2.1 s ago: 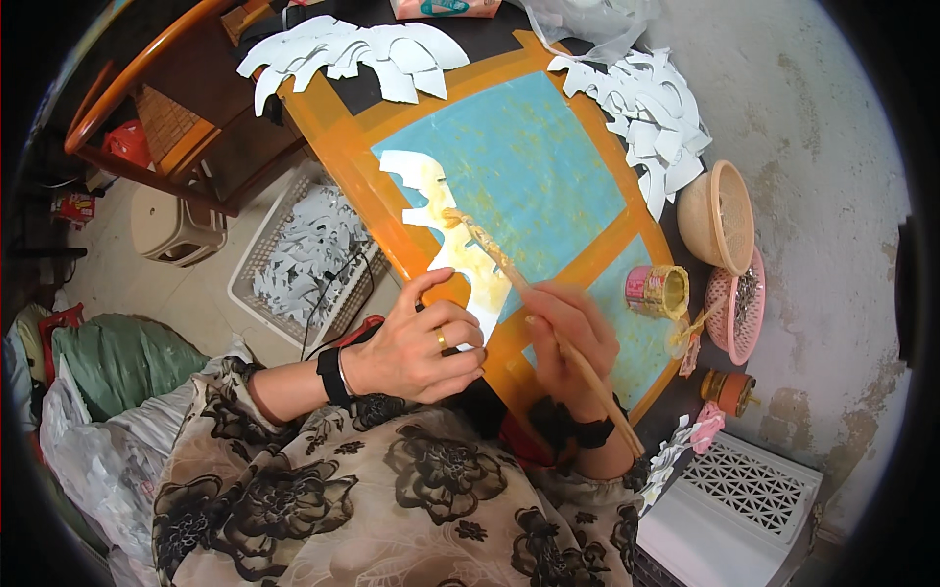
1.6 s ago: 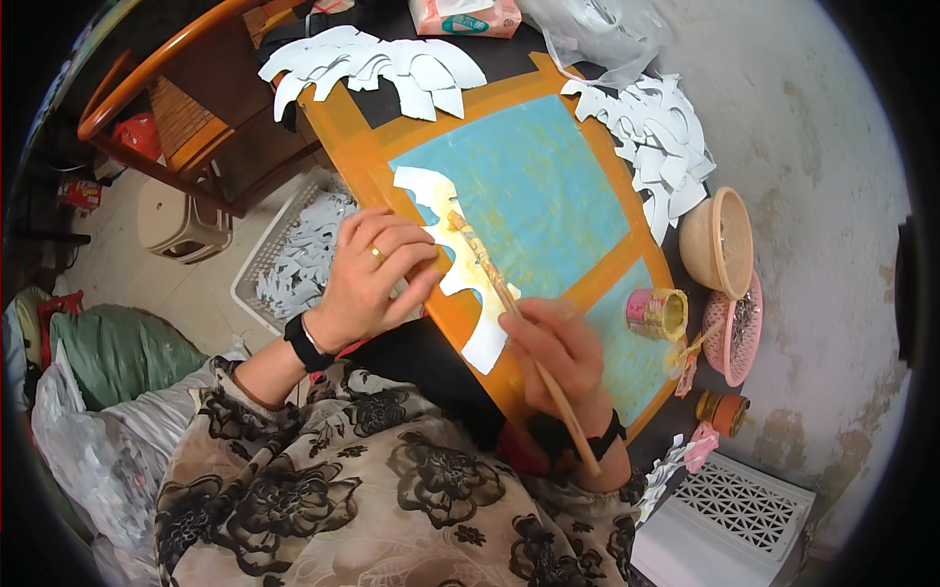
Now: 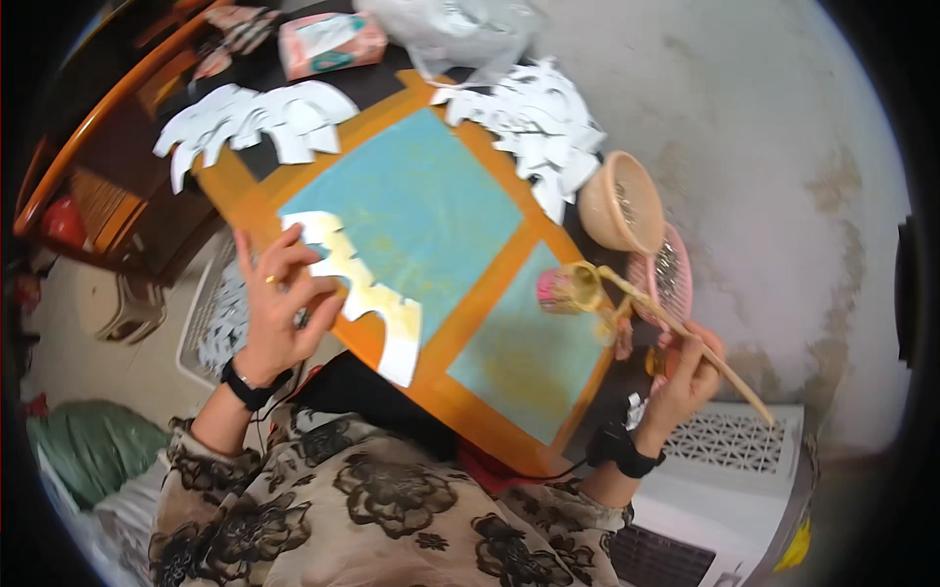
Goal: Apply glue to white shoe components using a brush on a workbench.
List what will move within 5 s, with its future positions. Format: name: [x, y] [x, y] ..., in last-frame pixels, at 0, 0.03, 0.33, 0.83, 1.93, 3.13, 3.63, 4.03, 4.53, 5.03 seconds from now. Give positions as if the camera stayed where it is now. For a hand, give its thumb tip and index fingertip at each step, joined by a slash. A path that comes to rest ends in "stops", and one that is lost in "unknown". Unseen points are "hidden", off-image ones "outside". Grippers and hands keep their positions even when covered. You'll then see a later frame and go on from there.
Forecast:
wooden glue brush: [684, 335] [689, 339] [655, 311] [678, 351] [457, 273] [458, 275] [465, 300] [466, 319] [492, 351] [523, 397]
right hand: [699, 339]/[692, 329] [695, 338]/[688, 331] [637, 300]/[631, 302] [686, 342]/[672, 339] [436, 273]/[431, 259] [436, 274]/[432, 256] [449, 303]/[444, 286] [444, 318]/[438, 300] [473, 353]/[469, 335] [510, 401]/[508, 386]

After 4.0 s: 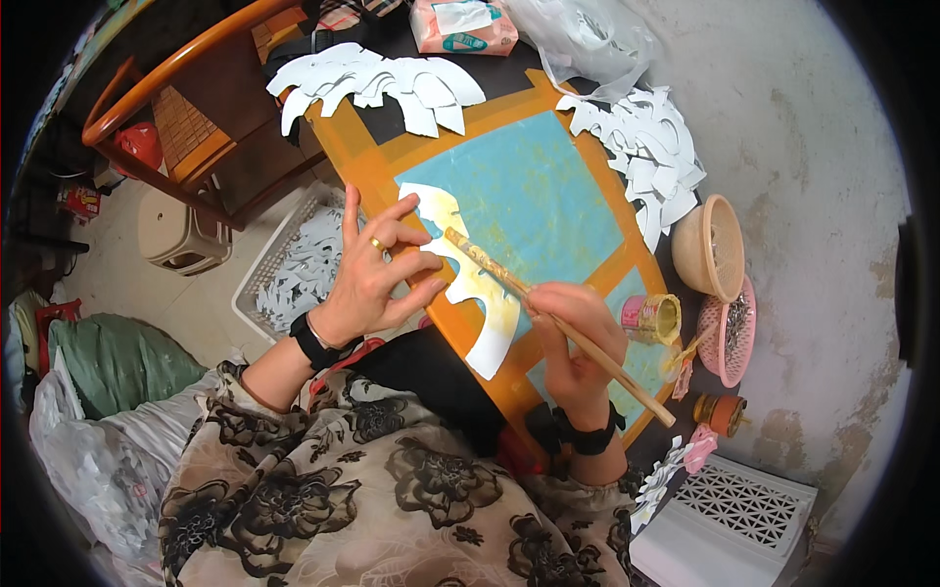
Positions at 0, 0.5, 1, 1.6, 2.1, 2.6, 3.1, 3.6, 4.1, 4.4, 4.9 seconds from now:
wooden glue brush: [558, 321] [573, 358] [588, 407] [605, 396] [582, 389] [559, 380] [559, 377] [549, 357] [575, 336] [578, 392] [567, 389]
left hand: [439, 281]/[430, 271] [433, 280]/[429, 268] [430, 277]/[428, 265] [428, 278]/[426, 263] [468, 375]/[480, 366] [470, 376]/[480, 365] [469, 377]/[479, 365] [470, 377]/[480, 365] [471, 377]/[479, 366] [471, 377]/[482, 360] [470, 375]/[473, 363]
right hand: [536, 317]/[536, 299] [553, 356]/[556, 338] [574, 409]/[578, 394] [592, 396]/[593, 386] [576, 395]/[577, 382] [563, 388]/[550, 381] [561, 390]/[547, 379] [552, 364]/[537, 354] [572, 356]/[567, 346] [581, 403]/[572, 399] [566, 399]/[558, 394]

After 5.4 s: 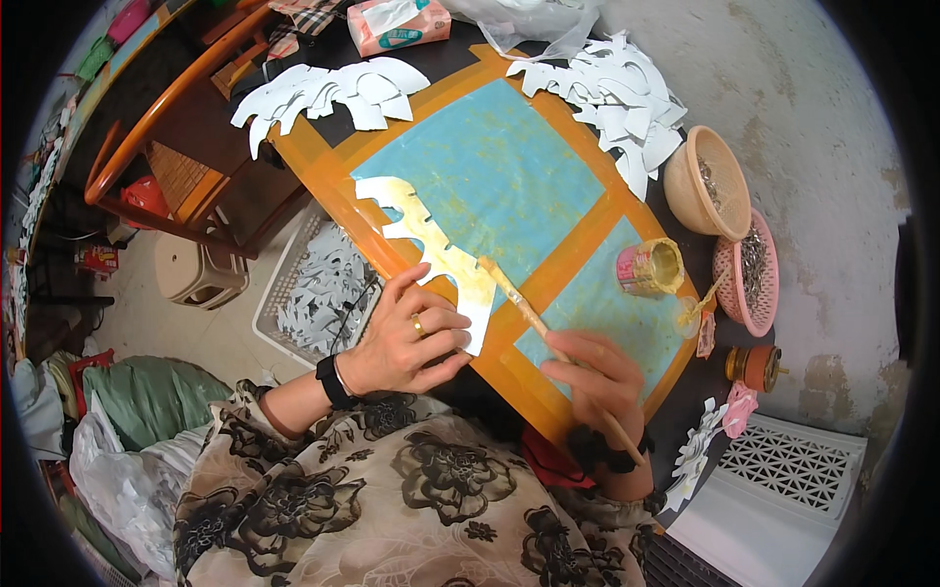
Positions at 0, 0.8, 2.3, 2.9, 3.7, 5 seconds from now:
wooden glue brush: [562, 355] [667, 309] [728, 396] [740, 379] [723, 281] [739, 306]
white notched shoe piece: hidden hidden [608, 298] [541, 367] [540, 371] [540, 379]
left hand: [461, 354]/[461, 341] [455, 340]/[461, 330] [613, 269]/[633, 258] [518, 346]/[529, 341] [623, 282]/[654, 200] [560, 441]/[602, 436]
right hand: [566, 368]/[552, 366] [652, 348]/[653, 344] [719, 413]/[724, 407] [728, 372]/[737, 362] [701, 267]/[696, 267] [720, 291]/[719, 291]

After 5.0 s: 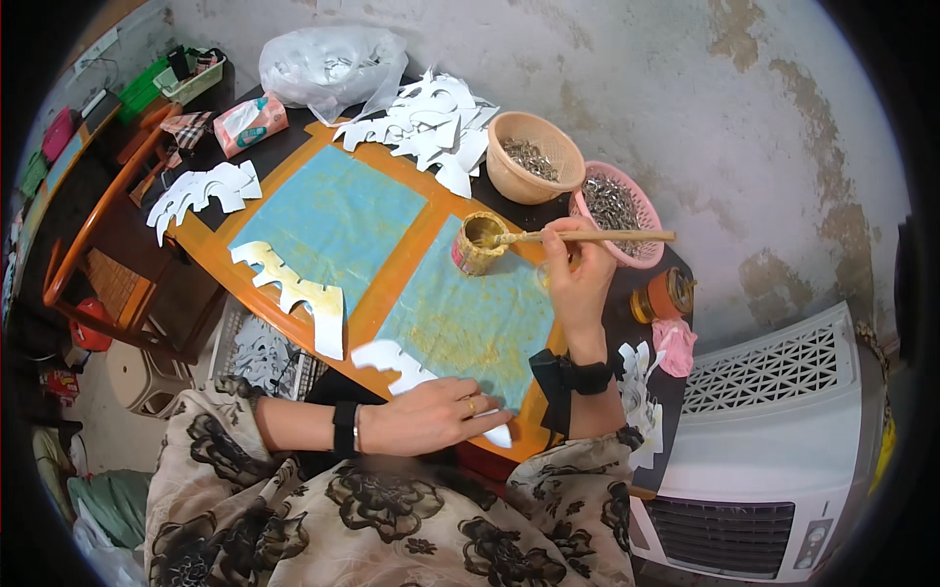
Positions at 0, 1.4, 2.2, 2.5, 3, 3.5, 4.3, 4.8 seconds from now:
wooden glue brush: [579, 236] [543, 228] [624, 229] [653, 218] [673, 206] [681, 187] [508, 335] [516, 355]
left hand: [466, 432]/[505, 414] [477, 286]/[475, 231] [480, 285]/[478, 235] [480, 291]/[477, 240] [480, 287]/[477, 235] [472, 291]/[475, 231] [382, 412]/[400, 395] [383, 410]/[402, 393]
right hand: [550, 231]/[552, 233] [518, 236]/[518, 234] [634, 221]/[626, 221] [671, 213]/[663, 210] [695, 203]/[683, 200] [718, 197]/[699, 196] [515, 329]/[509, 328] [516, 354]/[514, 349]

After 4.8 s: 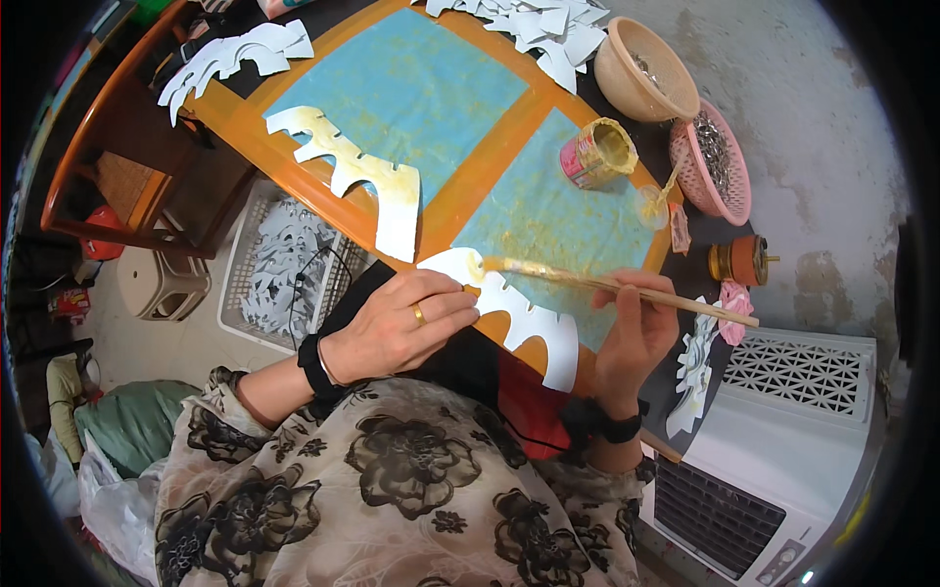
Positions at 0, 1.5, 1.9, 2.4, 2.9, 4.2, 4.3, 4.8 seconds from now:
wooden glue brush: [620, 288] [578, 370] [558, 361] [553, 356] [593, 388] [598, 401] [613, 403] [744, 303]
right hand: [620, 287]/[618, 280] [567, 379]/[571, 376] [536, 361]/[540, 356] [538, 360]/[541, 358] [572, 389]/[583, 380] [583, 397]/[595, 392] [592, 394]/[603, 390] [751, 304]/[751, 294]

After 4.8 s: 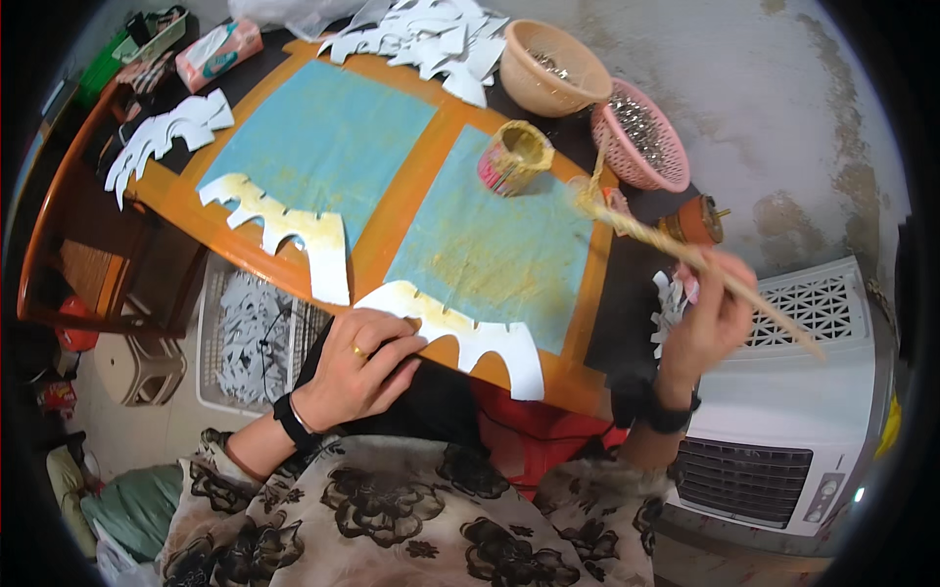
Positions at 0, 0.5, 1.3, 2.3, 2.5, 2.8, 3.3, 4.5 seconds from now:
wooden glue brush: [699, 264] [607, 124] [634, 178] [626, 279] [596, 302] [583, 303] [620, 323] [621, 401]
left hand: [407, 362]/[422, 344] [411, 364]/[425, 345] [409, 363]/[424, 345] [412, 370]/[444, 345] [420, 376]/[453, 353] [419, 381]/[456, 356] [427, 376]/[462, 355] [440, 385]/[462, 351]
right hand: [707, 263]/[704, 254] [580, 118]/[581, 125] [659, 170]/[643, 174] [664, 259]/[651, 263] [624, 284]/[612, 289] [599, 288]/[588, 292] [633, 315]/[626, 314] [602, 398]/[612, 393]

